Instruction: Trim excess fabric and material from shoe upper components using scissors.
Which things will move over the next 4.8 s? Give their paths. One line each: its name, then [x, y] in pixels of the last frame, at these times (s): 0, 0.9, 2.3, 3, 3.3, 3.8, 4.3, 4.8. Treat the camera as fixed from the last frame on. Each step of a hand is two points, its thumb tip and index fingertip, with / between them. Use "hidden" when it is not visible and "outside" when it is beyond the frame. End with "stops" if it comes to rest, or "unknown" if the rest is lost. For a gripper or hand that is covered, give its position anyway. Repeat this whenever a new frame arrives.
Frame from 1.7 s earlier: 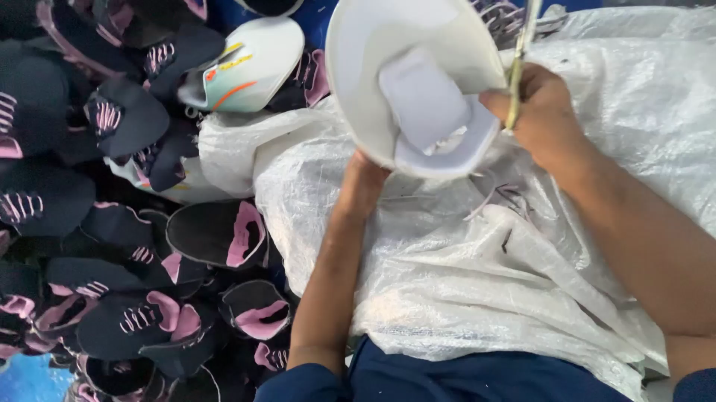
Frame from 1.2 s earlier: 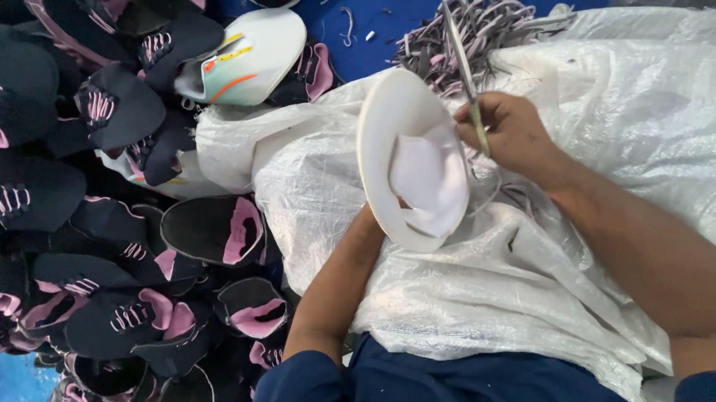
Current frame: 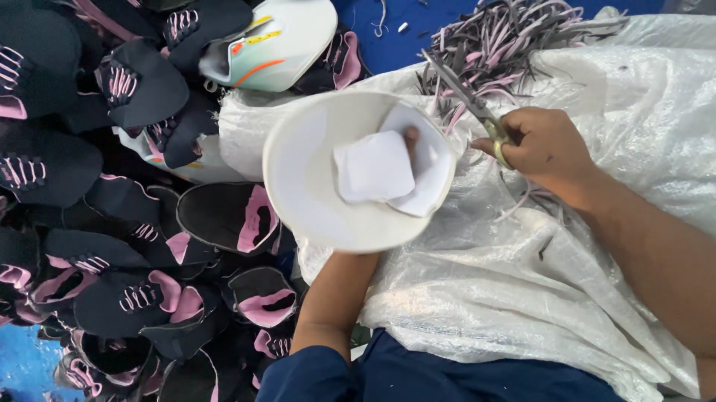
metal scissors with brass-colored handles: [479, 112] [472, 116] [485, 102] [474, 141] [484, 128] [493, 103] [583, 41] [540, 54]
white and mint shoe upper: [360, 171] [401, 165] [412, 207] [339, 193] [342, 194] [369, 186] [437, 60] [438, 61]
left hand: [388, 136]/[352, 104] [383, 129]/[360, 103] [362, 174]/[353, 157] [364, 174]/[356, 159] [364, 173]/[358, 159] [389, 121]/[382, 110] [379, 113]/[385, 106] [385, 112]/[391, 104]
right hand: [475, 148]/[506, 151] [494, 144]/[516, 120] [479, 143]/[501, 134] [479, 178]/[503, 176] [487, 172]/[496, 166] [488, 150]/[512, 152] [543, 74]/[545, 91] [502, 107]/[549, 104]

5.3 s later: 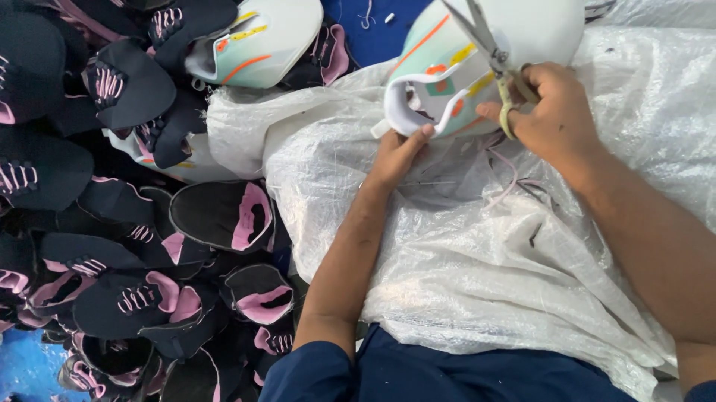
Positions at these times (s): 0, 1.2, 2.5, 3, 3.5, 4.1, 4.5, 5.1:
metal scissors with brass-colored handles: [499, 64] [472, 88] [479, 82] [483, 76] [494, 69] [491, 80] [518, 65] [508, 72]
white and mint shoe upper: [475, 58] [389, 49] [398, 50] [405, 49] [407, 49] [419, 70] [441, 122] [425, 103]
left hand: [425, 125]/[426, 128] [359, 118]/[370, 93] [372, 119]/[367, 92] [374, 118]/[378, 92] [372, 117]/[378, 92] [348, 116]/[370, 92] [349, 109]/[381, 89] [379, 128]/[408, 108]
right hand: [482, 114]/[516, 99] [482, 134]/[509, 106] [479, 126]/[517, 110] [484, 120]/[519, 111] [506, 112]/[528, 110] [486, 126]/[530, 99] [494, 111]/[493, 102] [485, 107]/[490, 101]

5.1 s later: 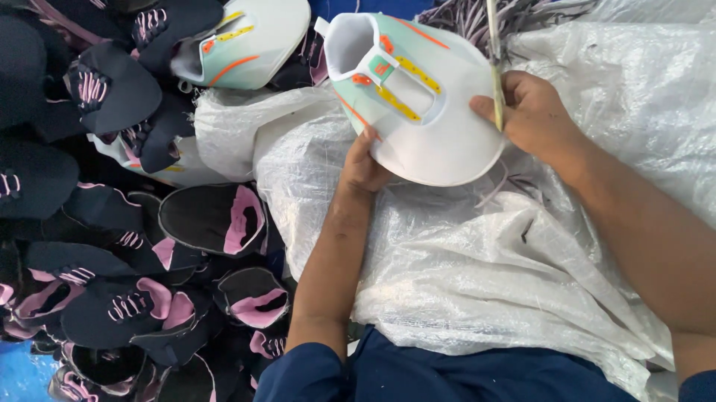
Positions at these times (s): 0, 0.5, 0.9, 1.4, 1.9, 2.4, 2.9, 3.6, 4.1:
metal scissors with brass-colored handles: [496, 67] [465, 84] [444, 114] [444, 115] [460, 94] [526, 60] [453, 132] [489, 77] [461, 78]
white and mint shoe upper: [414, 100] [384, 75] [373, 71] [373, 73] [379, 75] [437, 83] [438, 106] [415, 108] [404, 103]
left hand: [369, 127]/[398, 106] [374, 109]/[370, 88] [367, 107]/[364, 90] [367, 106]/[363, 89] [368, 107]/[362, 87] [411, 133]/[419, 110] [402, 147]/[422, 108] [340, 121]/[404, 104] [349, 119]/[395, 105]
right hand: [474, 103]/[479, 97] [457, 132]/[494, 105] [461, 152]/[483, 122] [461, 154]/[485, 130] [470, 129]/[492, 119] [487, 103]/[480, 76] [456, 180]/[445, 146] [466, 122]/[463, 100] [459, 123]/[473, 112]

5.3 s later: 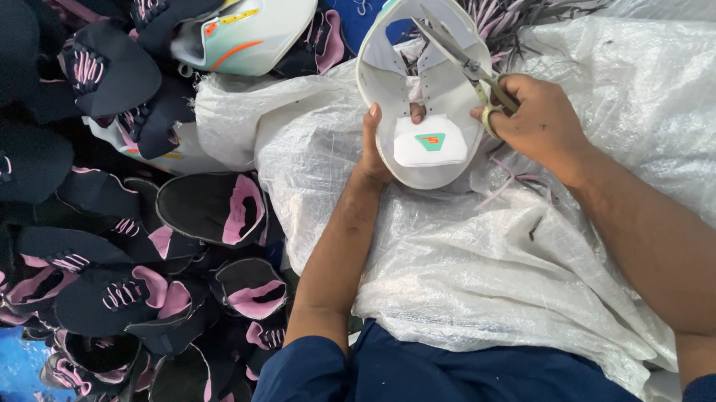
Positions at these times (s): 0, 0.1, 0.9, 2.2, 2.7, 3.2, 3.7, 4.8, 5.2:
metal scissors with brass-colored handles: [473, 70] [473, 70] [616, 18] [611, 6] [619, 4] [615, 6] [549, 25] [481, 18] [483, 109]
white and mint shoe upper: [423, 92] [424, 92] [408, 105] hidden hidden hidden hidden hidden hidden
white and mint shoe upper: [246, 31] [246, 31] [246, 31] [262, 22] [313, 112] outside hidden hidden hidden
left hand: [370, 104]/[415, 118] [370, 105]/[415, 121] [370, 113]/[370, 98] [271, 67]/[208, 51] [348, 143]/[320, 125] [275, 4]/outside [407, 117]/[397, 96] [415, 111]/[411, 112] [316, 92]/[331, 72]
right hand: [476, 116]/[494, 110] [476, 115]/[494, 109] [591, 24]/[580, 41] [577, 31]/[571, 53] [586, 23]/[574, 52] [585, 20]/[578, 52] [584, 15]/[500, 78] [464, 50]/[480, 68] [506, 146]/[505, 142]

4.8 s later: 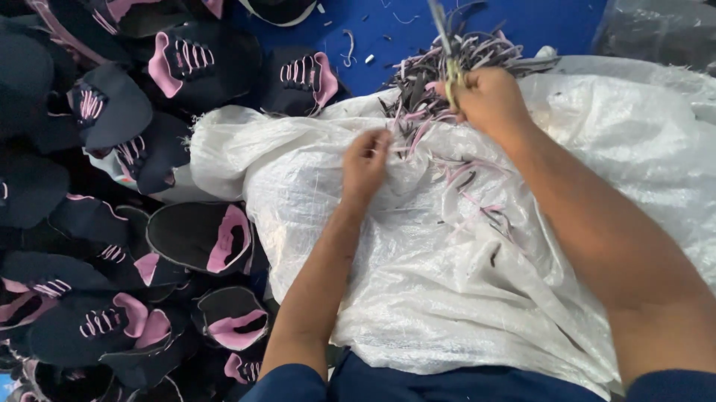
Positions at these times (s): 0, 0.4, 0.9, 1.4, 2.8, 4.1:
metal scissors with brass-colored handles: [451, 63] [456, 140] [448, 113] [437, 123] [447, 120] [447, 126]
white and mint shoe upper: hidden [333, 100] [368, 159] [345, 138] [375, 194] [390, 166]
left hand: [397, 143]/[394, 143] [305, 125]/[319, 107] [300, 135]/[310, 117] [292, 177]/[299, 158] [301, 181]/[301, 161] [313, 173]/[307, 156]
right hand: [437, 89]/[453, 105] [478, 173]/[478, 170] [453, 161]/[484, 131] [460, 162]/[473, 138] [465, 149]/[468, 141] [468, 160]/[484, 130]

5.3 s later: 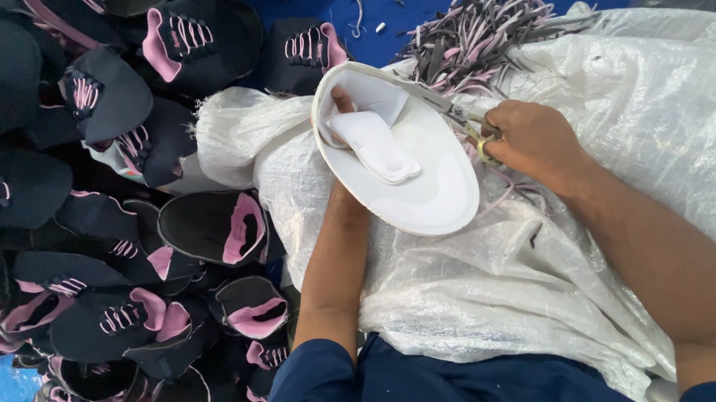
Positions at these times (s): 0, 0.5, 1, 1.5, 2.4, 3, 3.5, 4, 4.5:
metal scissors with brass-colored handles: [456, 115] [513, 61] [479, 85] [485, 80] [463, 104] [495, 71] [490, 71] [485, 68] [520, 44]
white and mint shoe upper: [396, 150] [384, 121] [354, 103] [368, 144] [363, 141] [383, 56] [347, 47] [354, 43] [464, 191]
left hand: [348, 98]/[337, 78] [337, 120]/[294, 113] [340, 107]/[293, 102] [324, 109]/[290, 97] [330, 92]/[342, 74] [348, 89]/[356, 84] [334, 88]/[365, 85] [340, 89]/[362, 92] [405, 134]/[416, 111]
right hand: [488, 145]/[493, 131] [501, 96]/[527, 106] [479, 121]/[503, 114] [478, 113]/[510, 112] [473, 129]/[486, 119] [489, 108]/[499, 110] [479, 108]/[505, 114] [478, 108]/[502, 113] [496, 83]/[507, 91]

